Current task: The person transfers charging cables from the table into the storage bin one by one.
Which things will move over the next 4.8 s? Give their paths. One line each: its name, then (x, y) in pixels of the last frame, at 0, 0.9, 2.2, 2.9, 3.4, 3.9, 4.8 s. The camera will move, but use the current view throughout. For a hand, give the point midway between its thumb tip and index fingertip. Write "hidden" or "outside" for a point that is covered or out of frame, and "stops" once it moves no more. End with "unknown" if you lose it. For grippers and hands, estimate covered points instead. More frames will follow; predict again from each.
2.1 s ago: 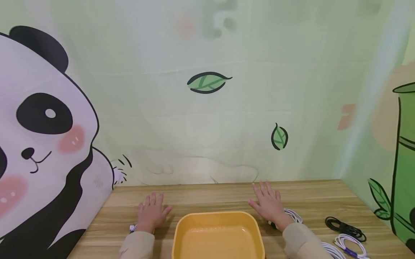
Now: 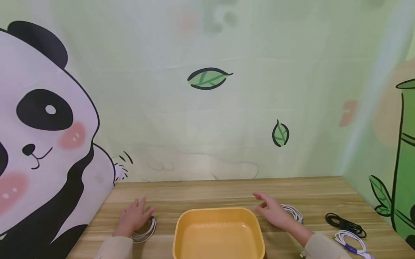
left hand: (152, 196) (149, 199) (144, 205) (142, 208) (141, 211) (140, 213) (139, 217)
right hand: (247, 194) (249, 202) (247, 210) stops

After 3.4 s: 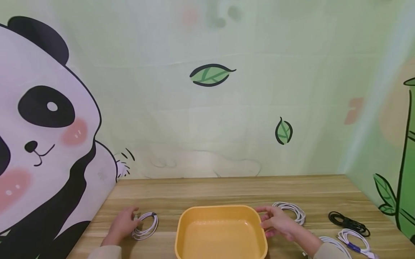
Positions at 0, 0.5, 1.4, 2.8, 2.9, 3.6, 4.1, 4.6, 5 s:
small white coiled cable with dark ties: (145, 226) (145, 226) (146, 226) (147, 227) (147, 227) (150, 224) (154, 221) (156, 220) (159, 219)
left hand: (143, 208) (142, 211) (141, 214) (141, 216) (141, 216) (145, 212) (149, 209) (151, 208) (154, 207)

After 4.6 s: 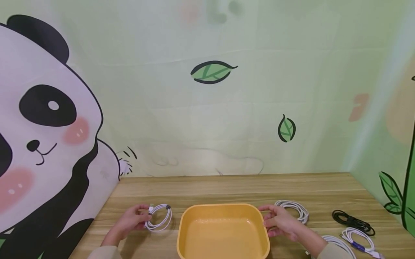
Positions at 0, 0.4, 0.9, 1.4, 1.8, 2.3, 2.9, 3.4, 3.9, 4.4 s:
small white coiled cable with dark ties: (158, 218) (161, 217) (167, 216) (173, 215) (178, 215) (185, 217) (193, 223) (197, 230) (199, 235) (200, 240)
left hand: (153, 206) (156, 205) (162, 203) (168, 201) (173, 200) (181, 202) (188, 205) (193, 211) (196, 214) (199, 218)

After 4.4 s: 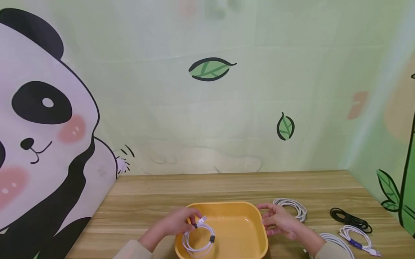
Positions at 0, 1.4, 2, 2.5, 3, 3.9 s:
small white coiled cable with dark ties: (198, 239) (201, 246) stops
left hand: (197, 217) (199, 224) (199, 225) (199, 226) (199, 224) (197, 214)

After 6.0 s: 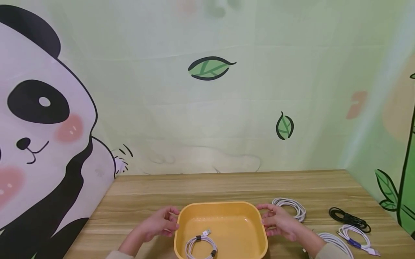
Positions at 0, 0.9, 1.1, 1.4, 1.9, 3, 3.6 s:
right hand: (251, 208) (252, 208) (252, 208) (256, 205) (261, 199) (275, 193) (286, 194)

